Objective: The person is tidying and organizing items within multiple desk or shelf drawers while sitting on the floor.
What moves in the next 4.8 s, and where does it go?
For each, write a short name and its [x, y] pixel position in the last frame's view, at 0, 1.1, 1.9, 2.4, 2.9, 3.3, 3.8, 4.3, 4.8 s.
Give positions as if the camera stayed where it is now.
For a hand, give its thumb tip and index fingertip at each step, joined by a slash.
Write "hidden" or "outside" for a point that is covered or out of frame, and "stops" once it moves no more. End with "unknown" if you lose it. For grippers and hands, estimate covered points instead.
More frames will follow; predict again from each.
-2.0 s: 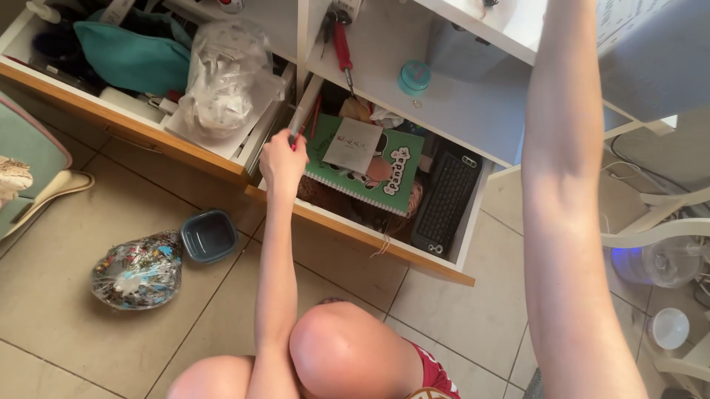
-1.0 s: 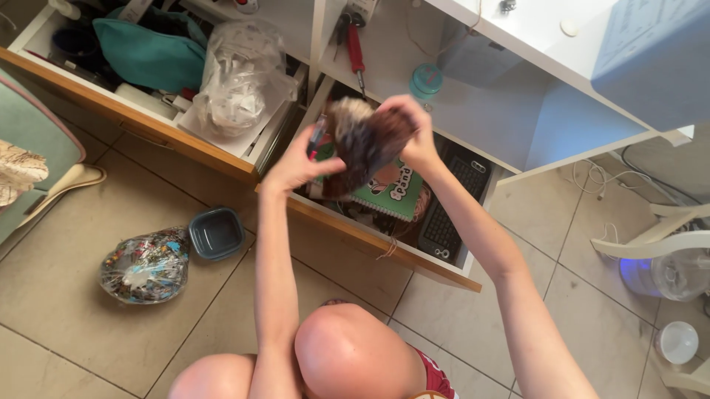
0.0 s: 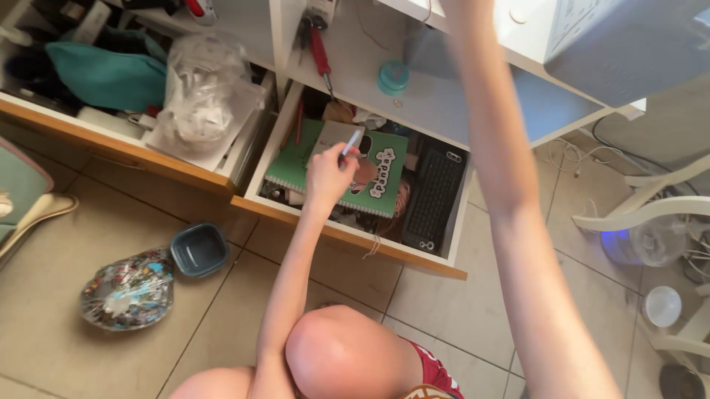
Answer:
bunch of pens: [349, 146] [345, 172] [410, 218] [373, 150] [323, 95] outside [330, 8] [273, 147] [280, 159]
pink yarn skein: [401, 199] [453, 173] [608, 55] [612, 21] [423, 183] [484, 32] [505, 17] [525, 3] outside
small white notepad: [336, 142] [336, 142] [336, 142] [336, 142] [336, 142] [336, 142] [336, 142] [336, 142] [325, 158]
green panda spiral notebook: [346, 170] [347, 157] [363, 202] stops
left hand: [349, 157]/[351, 151] [347, 191]/[350, 172] [421, 252]/[442, 205] [389, 142]/[402, 141] [347, 87]/[362, 116] outside outside [291, 132]/[302, 138] [292, 136]/[301, 147]

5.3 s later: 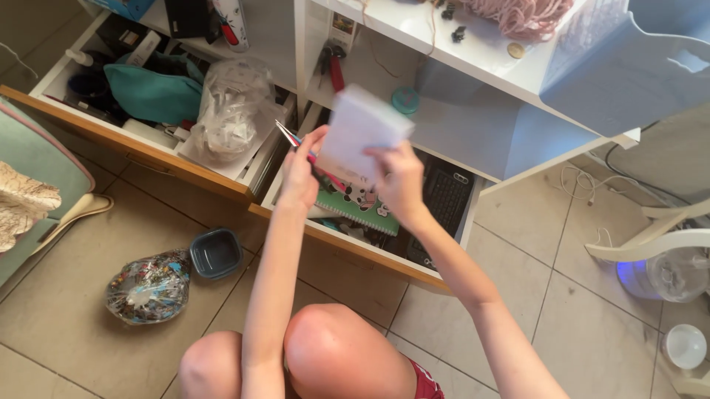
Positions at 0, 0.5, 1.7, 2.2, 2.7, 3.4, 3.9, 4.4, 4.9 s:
small white notepad: [364, 135] [337, 139] hidden hidden hidden hidden hidden hidden hidden
green panda spiral notebook: [357, 201] [357, 201] [357, 201] [357, 201] [355, 164] [408, 171] [488, 192] [508, 125] [482, 109]
white drawer with wooden front: [357, 250] [357, 250] [357, 250] [357, 250] [357, 250] [357, 250] [357, 250] [354, 231] [343, 239]
left hand: [311, 136]/[327, 132] [306, 137]/[319, 128] [326, 139]/[332, 138] [319, 192]/[314, 192] [311, 185]/[308, 199] [359, 223]/[356, 205] [409, 192]/[408, 189] [372, 214]/[370, 216] [325, 237]/[325, 229]
right hand: [375, 156]/[367, 150] [329, 174]/[345, 173] unknown

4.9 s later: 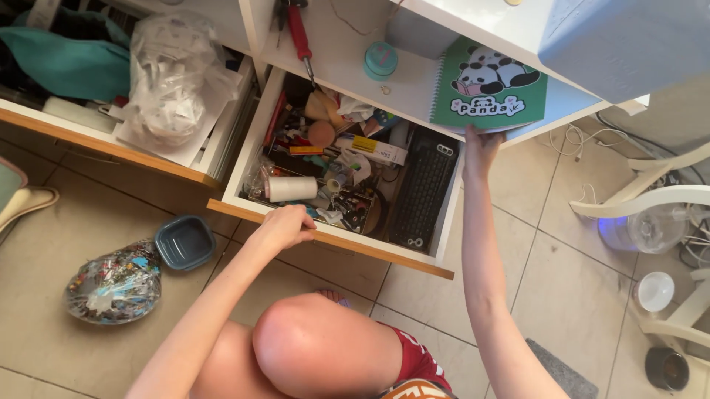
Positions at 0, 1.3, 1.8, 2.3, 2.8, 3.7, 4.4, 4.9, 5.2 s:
green panda spiral notebook: [490, 84] [476, 84] stops
black keyboard: [424, 191] [429, 203] [472, 129] [458, 79] [458, 65] stops
white plastic bag: [353, 110] [353, 110] [353, 110] [353, 110] [353, 110] [297, 169] [334, 172] [319, 172] [313, 173]
white drawer with wooden front: [330, 239] [326, 262] stops
left hand: [310, 237]/[309, 227] [413, 196]/[405, 196] [401, 155]/[413, 164] [361, 234]/[355, 240] [327, 220]/[327, 220] [301, 169]/[302, 164] [322, 176]/[333, 162] [328, 168]/[329, 157] [327, 165]/[329, 155]
right hand: [471, 126]/[499, 117] [453, 249]/[457, 243] [493, 167]/[487, 160] [488, 83]/[500, 70] [330, 140]/[359, 100] [313, 225]/[330, 177] [366, 163]/[365, 152] [366, 174]/[375, 150] [324, 231]/[329, 178]

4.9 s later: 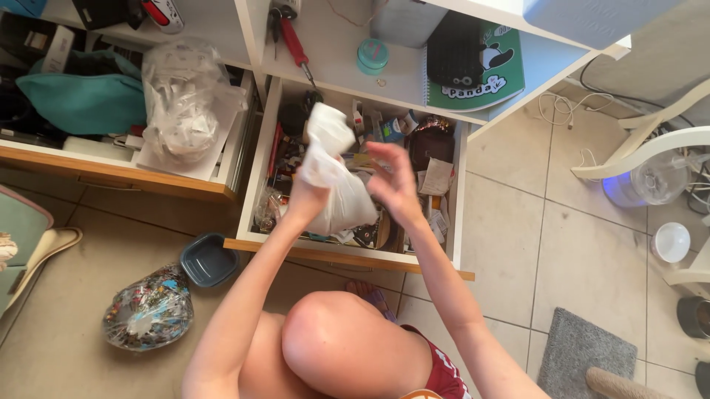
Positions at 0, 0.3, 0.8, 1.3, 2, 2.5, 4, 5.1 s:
white plastic bag: [333, 172] [329, 172] [374, 144] [401, 178] [348, 72] [335, 37] stops
white thread spool: [302, 218] [302, 218] [302, 218] [302, 218] [302, 218] [302, 218] [392, 140] [434, 132]
left hand: [336, 169]/[335, 159] [335, 167]/[336, 156] [361, 183]/[335, 135] [370, 232]/[364, 196] [294, 146]/[282, 139] [253, 158]/[250, 146] [324, 173]/[328, 169] [359, 175]/[356, 182]
right hand: [376, 169]/[383, 146] [341, 230]/[339, 179] [344, 192]/[342, 182] [401, 186]/[444, 173] [346, 85]/[346, 76] [333, 69]/[357, 44] [428, 126]/[408, 107] [457, 140]/[475, 119]

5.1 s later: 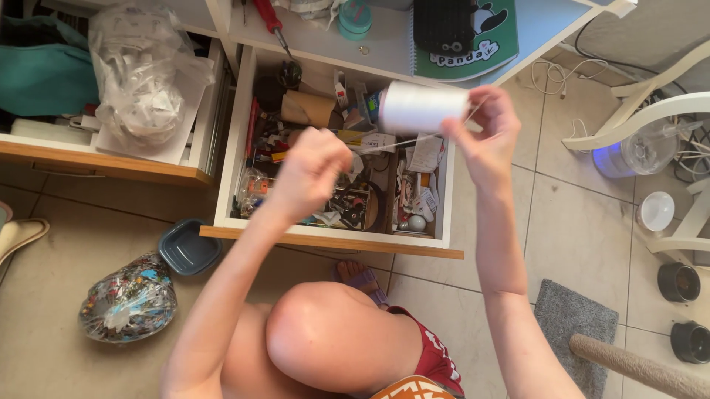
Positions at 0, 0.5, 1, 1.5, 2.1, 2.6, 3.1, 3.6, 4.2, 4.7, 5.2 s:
white thread spool: [424, 109] [394, 174] [381, 187] [346, 183] [340, 182] [340, 177] [328, 171] [329, 172] [341, 184] [370, 200] [380, 207]
white shelf bracket: hidden hidden hidden hidden [431, 75] [401, 136] outside [308, 0] [305, 9] stops
left hand: [342, 160]/[340, 167] [358, 172]/[356, 174] [379, 202]/[374, 173] [360, 193]/[352, 190] [356, 187]/[346, 186] [356, 182]/[348, 182] [346, 174]/[333, 174] [349, 179]/[331, 176] [356, 189]/[342, 185] [378, 209]/[362, 199] [384, 213]/[368, 205]
right hand: [449, 117]/[469, 92] [413, 159]/[421, 126] [400, 177]/[396, 161] [354, 129]/[374, 128] [458, 67]/[449, 71] [403, 98]/[391, 109] outside [349, 22]/[345, 1] [422, 165]/[433, 137] [401, 148]/[421, 104] [409, 143]/[431, 93]

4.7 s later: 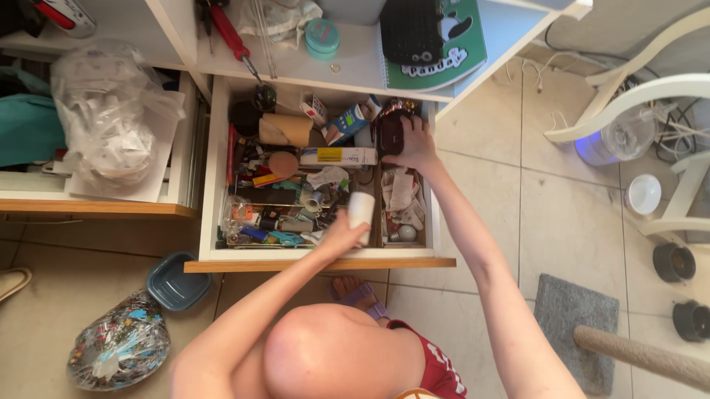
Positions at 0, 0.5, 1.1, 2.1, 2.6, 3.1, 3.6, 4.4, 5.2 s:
white thread spool: [359, 215] [371, 220] [378, 244] stops
burgundy leather wallet: [397, 133] [398, 128] [310, 188] outside outside outside [185, 312] [373, 218] [370, 209]
small pale card: hidden hidden hidden outside outside outside [166, 264] hidden hidden
left hand: [368, 224]/[352, 215] [375, 227]/[359, 220] [305, 175]/[312, 155] outside outside outside/[37, 398] [221, 270]/[211, 248] [359, 211]/[334, 165] [357, 211]/[343, 184]
right hand: [385, 160]/[400, 115] [392, 155]/[409, 104] [327, 185]/[343, 141] outside outside outside [197, 247]/[178, 226] [386, 219]/[386, 212] [364, 217]/[361, 194]

